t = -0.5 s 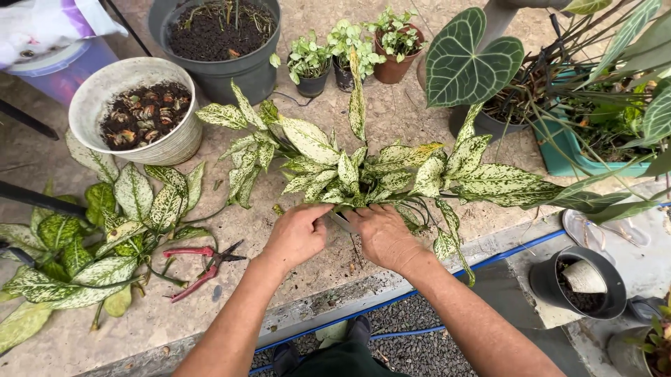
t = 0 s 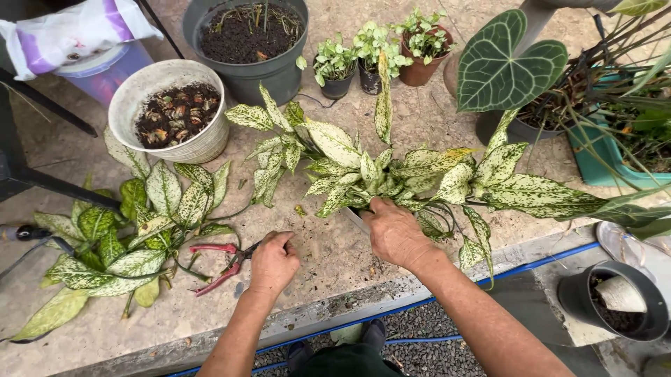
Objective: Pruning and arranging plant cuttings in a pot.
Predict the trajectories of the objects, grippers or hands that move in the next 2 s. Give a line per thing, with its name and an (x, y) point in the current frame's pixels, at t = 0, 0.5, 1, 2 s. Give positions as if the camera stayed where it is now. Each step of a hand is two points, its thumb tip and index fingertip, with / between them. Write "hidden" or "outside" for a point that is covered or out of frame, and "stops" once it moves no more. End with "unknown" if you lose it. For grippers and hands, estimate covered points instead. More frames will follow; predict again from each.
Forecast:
small green stem cutting: (300, 210) (311, 218) (325, 226) hidden
left hand: (288, 245)/(291, 232) (298, 226)/(304, 210) (329, 231)/(330, 221) (355, 216)/(357, 205)
right hand: (377, 231)/(358, 211) (383, 240)/(369, 223) (362, 236)/(373, 236) (391, 235)/(381, 230)

